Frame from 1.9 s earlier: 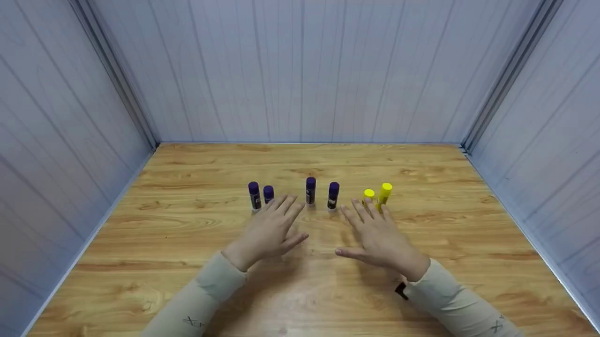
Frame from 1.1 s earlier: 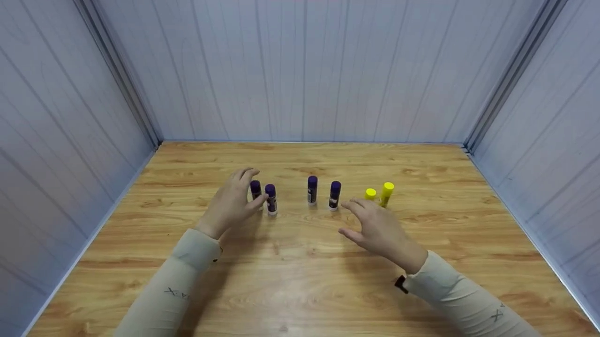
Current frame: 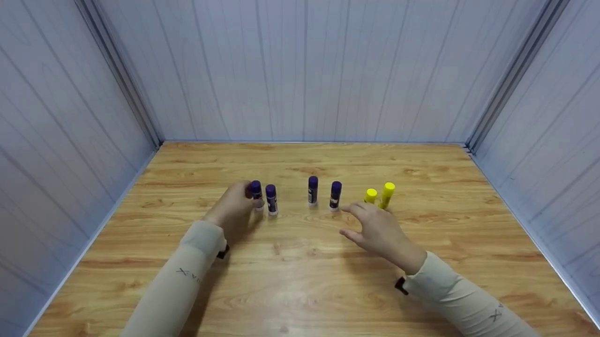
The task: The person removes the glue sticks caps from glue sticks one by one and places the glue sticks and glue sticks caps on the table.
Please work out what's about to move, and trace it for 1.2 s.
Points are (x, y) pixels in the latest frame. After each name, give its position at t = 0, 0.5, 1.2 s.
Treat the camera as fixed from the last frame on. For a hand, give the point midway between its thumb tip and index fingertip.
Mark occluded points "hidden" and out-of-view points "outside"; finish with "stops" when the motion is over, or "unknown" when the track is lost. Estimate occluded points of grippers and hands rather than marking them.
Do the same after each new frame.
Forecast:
purple glue stick: (257, 197) (253, 193) (257, 172)
purple glue stick cap: (255, 185) (251, 181) (258, 163)
left hand: (258, 196) (254, 190) (259, 173)
right hand: (337, 219) (344, 213) (356, 187)

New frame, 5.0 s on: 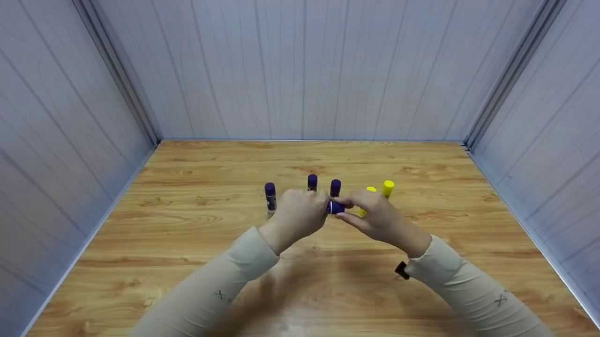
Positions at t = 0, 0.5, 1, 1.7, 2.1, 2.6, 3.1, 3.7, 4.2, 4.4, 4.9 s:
purple glue stick: (328, 207) (328, 212) (328, 215) (327, 218) (325, 221) (300, 212) (297, 210) (296, 209) (297, 207) stops
purple glue stick cap: (337, 207) (337, 212) (338, 216) (338, 218) (337, 221) (355, 215) (354, 218) (349, 225) (347, 238) (346, 242) (346, 254)
left hand: (317, 204) (318, 210) (318, 217) (318, 221) (315, 222) (290, 215) (287, 215) (292, 213) (300, 214) (302, 214) (309, 210)
right hand: (332, 208) (332, 211) (334, 215) (333, 218) (332, 220) (351, 216) (350, 219) (344, 226) (341, 237) (341, 243) (342, 253)

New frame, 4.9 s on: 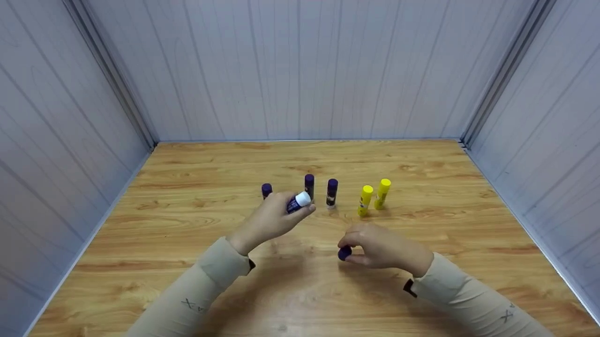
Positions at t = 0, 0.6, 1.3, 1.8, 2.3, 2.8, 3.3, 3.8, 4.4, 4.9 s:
purple glue stick: (295, 203) (299, 200) (302, 201) (305, 206) (315, 225) (313, 251) (310, 263) stops
purple glue stick cap: (344, 253) (344, 261) stops
left hand: (306, 210) (306, 203) (304, 205) (308, 209) (316, 229) (313, 251) (308, 263) (307, 264) (294, 224) (271, 186)
right hand: (340, 252) (341, 261) (343, 267) stops

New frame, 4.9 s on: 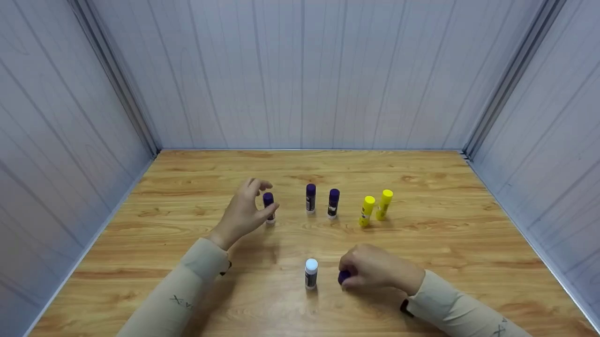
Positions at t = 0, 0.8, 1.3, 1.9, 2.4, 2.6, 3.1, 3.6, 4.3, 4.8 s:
purple glue stick: (269, 208) (269, 209) (270, 210) (270, 201) (279, 196) (282, 195) (290, 199) (303, 198) (319, 213) (322, 210)
purple glue stick cap: (268, 198) (269, 198) (268, 198) (272, 189) (283, 186) (288, 187) (301, 191) (314, 195) (332, 213) (334, 210)
left hand: (273, 195) (270, 210) (270, 206) (272, 200) (280, 198) (284, 197) (291, 198) (303, 197) (319, 213) (316, 212)
right hand: (340, 280) (340, 280) (339, 280) (338, 278) (338, 277) (338, 269) (340, 237) (338, 214) (328, 211) (327, 211)

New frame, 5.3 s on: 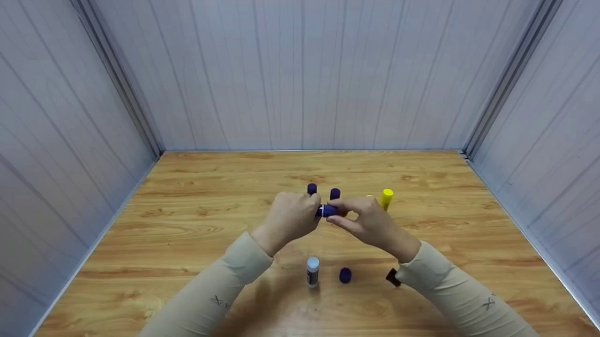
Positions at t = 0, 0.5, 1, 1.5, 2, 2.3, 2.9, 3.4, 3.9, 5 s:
purple glue stick: (320, 211) (320, 214) (306, 207) (299, 205) (299, 200) (300, 198) (307, 201) (311, 209) (311, 235) (312, 250)
purple glue stick cap: (330, 211) (332, 214) (351, 212) (346, 224) (343, 244) (344, 253) (344, 258) stops
left hand: (311, 209) (313, 213) (296, 210) (293, 209) (302, 207) (309, 204) (307, 206) (313, 216) (312, 237) (309, 251)
right hand: (323, 212) (326, 215) (343, 214) (340, 223) (340, 244) (340, 254) stops

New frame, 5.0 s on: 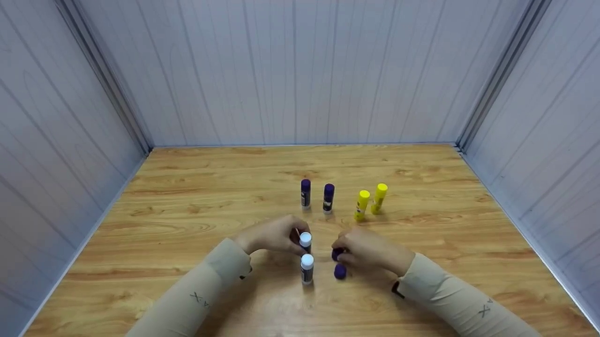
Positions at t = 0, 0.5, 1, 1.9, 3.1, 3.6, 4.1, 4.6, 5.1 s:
purple glue stick: (306, 194) (306, 194) (306, 194) (306, 193) (296, 187) (296, 185) (297, 190) (302, 197) (313, 206)
left hand: (303, 248) (295, 226) (296, 192) (306, 194) (298, 188) (297, 188) (296, 193) (299, 198) (311, 204)
right hand: (333, 254) (334, 255) (333, 255) (333, 255) (332, 254) (332, 253) (333, 226) (329, 207) (321, 201)

